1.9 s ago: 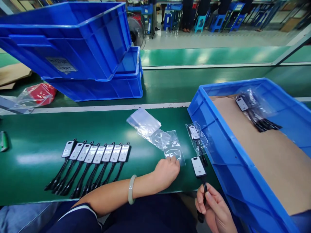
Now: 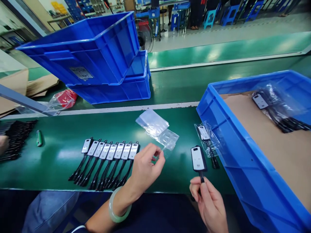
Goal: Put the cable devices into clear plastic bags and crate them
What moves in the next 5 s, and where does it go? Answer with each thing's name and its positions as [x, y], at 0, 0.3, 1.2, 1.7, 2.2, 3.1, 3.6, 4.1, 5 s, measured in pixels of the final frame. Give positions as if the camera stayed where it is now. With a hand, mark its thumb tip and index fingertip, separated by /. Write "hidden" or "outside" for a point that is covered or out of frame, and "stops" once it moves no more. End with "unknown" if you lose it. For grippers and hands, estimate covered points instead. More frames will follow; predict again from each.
white and black cable device: [199, 168] [187, 188] [179, 174] [182, 180] [177, 177] [179, 183] [182, 185] [181, 196] [181, 169]
clear plastic bag: [159, 154] [181, 155] [184, 171] [177, 171] [178, 178] [176, 183] [177, 183] [175, 195] [180, 168]
left hand: [161, 154]/[161, 159] [172, 167]/[174, 168] [190, 188]/[189, 192] [185, 191]/[185, 195] [177, 172]/[182, 160] [178, 180]/[177, 180] [177, 181]/[176, 181] [180, 195]/[180, 193] [179, 168]/[178, 171]
right hand: [200, 185]/[190, 182] [197, 208]/[188, 217] [190, 192]/[186, 206] [197, 200]/[195, 181] [193, 189]/[190, 168] [185, 184]/[182, 183] [183, 196]/[185, 190] [191, 193]/[188, 187] [208, 137]/[208, 139]

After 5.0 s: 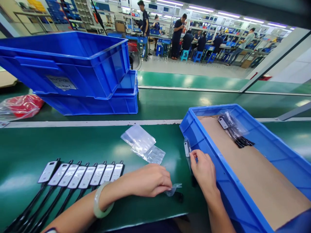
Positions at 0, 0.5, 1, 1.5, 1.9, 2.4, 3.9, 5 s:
cable device in clear bag: [189, 155] [198, 172] [193, 158] stops
white and black cable device: [171, 191] [189, 164] [185, 159] [183, 156] [188, 154] stops
clear plastic bag: [171, 190] [190, 164] [187, 158] [186, 155] [190, 153] [190, 155] stops
white and black cable device: [115, 176] [115, 176] [115, 176] [115, 176] [115, 179] [114, 183] [167, 172] [164, 163]
clear plastic bag: [155, 155] [155, 155] [155, 155] [155, 155] [155, 155] [155, 155] [144, 152] [150, 160]
left hand: [170, 190]/[169, 193] [194, 162]/[195, 166] [188, 153]/[191, 152] [185, 143]/[185, 144] [188, 140]/[191, 141] [113, 183]/[107, 190] [147, 165]/[146, 168] [146, 167]/[143, 172]
right hand: [192, 154]/[192, 156] [201, 154]/[195, 150] [197, 159]/[196, 153] [196, 161]/[195, 157] [199, 164]/[200, 156] [174, 170]/[177, 160] [170, 182]/[163, 183] [157, 170]/[156, 175]

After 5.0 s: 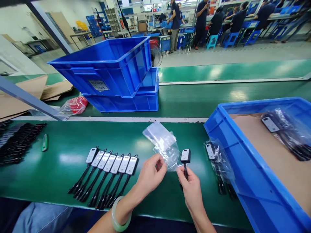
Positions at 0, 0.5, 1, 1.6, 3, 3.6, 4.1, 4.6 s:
white and black cable device: [185, 162] [211, 199] [191, 208] [180, 184] [176, 182] [181, 194] [200, 160] [206, 157]
clear plastic bag: [170, 157] [179, 161] [180, 160] [174, 176] [174, 181] [179, 187] [200, 157] [209, 155]
left hand: [166, 164]/[164, 169] [179, 171]/[179, 174] [187, 176]/[183, 182] [185, 193]/[181, 196] [168, 176]/[171, 172] [171, 163]/[171, 166] [151, 153]/[153, 150] [126, 181]/[122, 183]
right hand: [177, 169]/[177, 173] [211, 214]/[197, 207] [200, 223]/[189, 224] [189, 196]/[189, 208] [189, 192]/[186, 191] [197, 207]/[201, 216] [211, 164]/[210, 165] [197, 160]/[204, 152]

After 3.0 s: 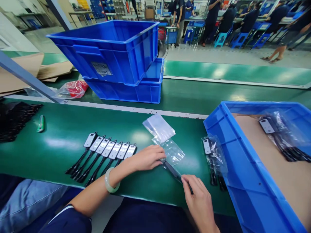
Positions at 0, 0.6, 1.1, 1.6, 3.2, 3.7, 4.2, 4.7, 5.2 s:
white and black cable device: [172, 171] [176, 181] [196, 153] [203, 151] stops
clear plastic bag: [170, 170] [175, 174] [198, 149] [207, 149] stops
white and black cable device: [127, 157] [127, 157] [127, 157] [127, 160] hidden hidden [168, 170] [167, 172] [164, 163]
clear plastic bag: [173, 151] [173, 151] [173, 151] [173, 151] [152, 149] [143, 140] [149, 145] [150, 147] [161, 155]
left hand: [165, 165]/[168, 162] [170, 152]/[169, 156] [151, 142]/[153, 139] [123, 167]/[119, 169] [163, 173]/[161, 172] [135, 142]/[137, 145] [158, 158]/[158, 160] [158, 155]/[158, 159] [161, 162]/[161, 165]
right hand: [183, 181]/[181, 179] [190, 193]/[193, 201] [207, 156]/[206, 158] [194, 153]/[201, 146] unknown

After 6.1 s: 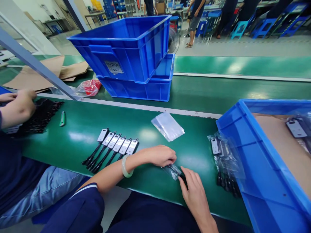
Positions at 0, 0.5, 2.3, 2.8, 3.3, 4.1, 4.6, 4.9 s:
white and black cable device: [175, 170] [181, 170] [159, 159] [170, 165] [183, 173] [211, 152] stops
clear plastic bag: [173, 171] [180, 165] [159, 157] [170, 164] [182, 173] [216, 150] stops
white and black cable device: [129, 154] [129, 154] [129, 154] [129, 154] [129, 154] [130, 155] [130, 155] [136, 152]
left hand: [173, 163]/[170, 165] [177, 158]/[174, 160] [155, 161]/[156, 156] [153, 154]/[154, 153] [181, 170]/[177, 170] [194, 126]/[195, 123] [125, 169]/[122, 170] [137, 166]/[133, 170]
right hand: [180, 179]/[180, 169] [189, 179]/[187, 176] unknown

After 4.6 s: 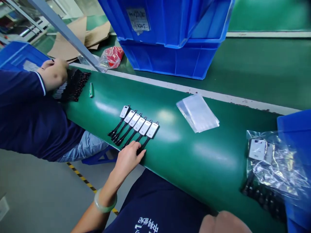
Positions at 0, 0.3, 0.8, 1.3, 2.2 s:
white and black cable device: [149, 137] [156, 136] [193, 151] [214, 168] [224, 148]
clear plastic bag: [198, 113] [198, 113] [198, 113] [199, 110] [208, 135]
left hand: [143, 149]/[140, 149] [156, 151]/[151, 153] [192, 141]/[191, 141] [200, 127]/[199, 128] [209, 152]/[201, 152]

